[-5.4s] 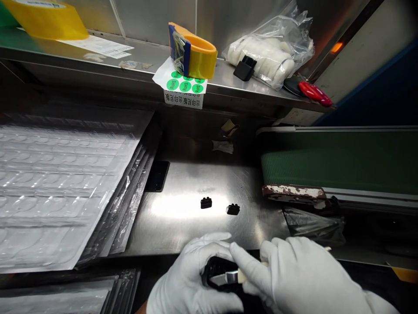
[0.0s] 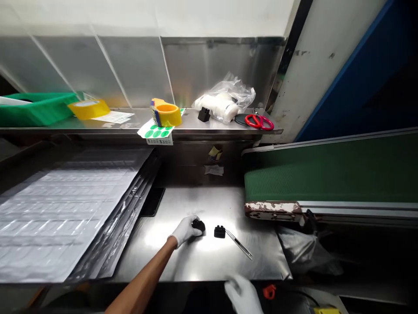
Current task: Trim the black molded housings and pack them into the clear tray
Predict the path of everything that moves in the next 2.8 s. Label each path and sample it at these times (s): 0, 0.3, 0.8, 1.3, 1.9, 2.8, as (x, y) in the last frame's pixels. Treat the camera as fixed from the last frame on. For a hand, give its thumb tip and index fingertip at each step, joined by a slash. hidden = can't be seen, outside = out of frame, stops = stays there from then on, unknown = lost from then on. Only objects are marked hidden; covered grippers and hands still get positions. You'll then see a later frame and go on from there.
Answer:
black molded housing: (199, 226) (185, 237) (138, 254) (143, 267) (149, 264) (148, 263)
left hand: (208, 222)/(205, 222) (195, 259)/(194, 239) (159, 260)/(158, 249) (162, 282)/(157, 248) (156, 282)/(166, 252) (154, 298)/(169, 248)
right hand: (217, 268)/(215, 262) (187, 252)/(189, 252) (154, 273)/(166, 273) (154, 292)/(155, 293) (169, 293)/(165, 297) (157, 274)/(168, 293)

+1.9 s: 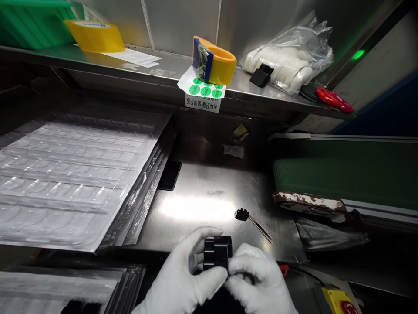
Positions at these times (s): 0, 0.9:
left hand: (225, 273)/(224, 237) (230, 293)/(224, 232)
right hand: (227, 279)/(225, 283) (220, 262)/(226, 279)

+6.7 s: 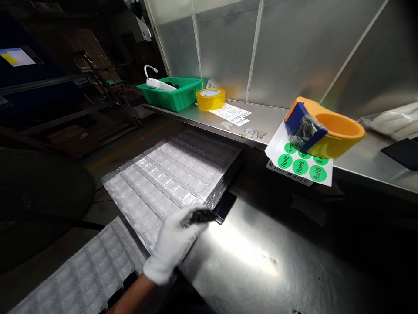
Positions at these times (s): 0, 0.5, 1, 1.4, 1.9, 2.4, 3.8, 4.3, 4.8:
black molded housing: (201, 217) (190, 196) stops
left hand: (207, 220)/(208, 207) (190, 193)/(185, 199) unknown

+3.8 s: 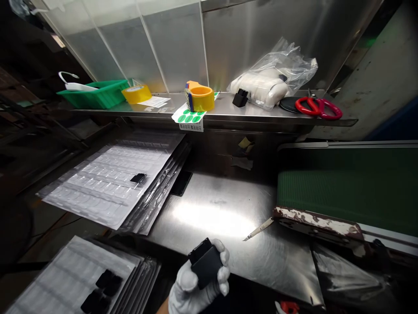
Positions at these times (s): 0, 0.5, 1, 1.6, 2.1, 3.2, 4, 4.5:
black molded housing: (206, 263) (160, 311) outside outside outside outside outside outside
red-handled air gun: (289, 307) outside outside outside outside outside outside outside
left hand: (192, 285)/(219, 250) (192, 312)/(188, 300) outside outside outside outside outside outside

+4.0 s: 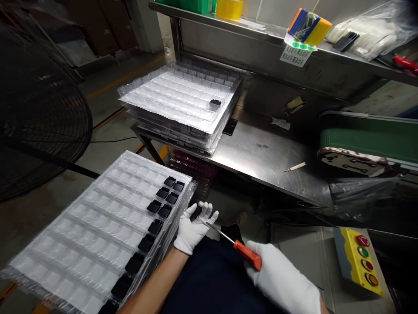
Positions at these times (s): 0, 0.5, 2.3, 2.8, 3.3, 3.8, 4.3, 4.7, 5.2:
black molded housing: (196, 213) (200, 207) (309, 118) (315, 115) (287, 117) (276, 122) (286, 120) (287, 127) (307, 129)
red-handled air gun: (247, 253) (264, 245) hidden hidden hidden hidden (312, 192) stops
left hand: (199, 207)/(200, 205) (211, 214)/(209, 207) (322, 119)/(304, 122) (321, 123)/(318, 110) (289, 124)/(284, 108) (290, 126)/(279, 113) (293, 125)/(292, 120) (290, 135)/(280, 120) (307, 121)/(312, 129)
right hand: (252, 269)/(248, 268) (261, 265)/(256, 263) unknown

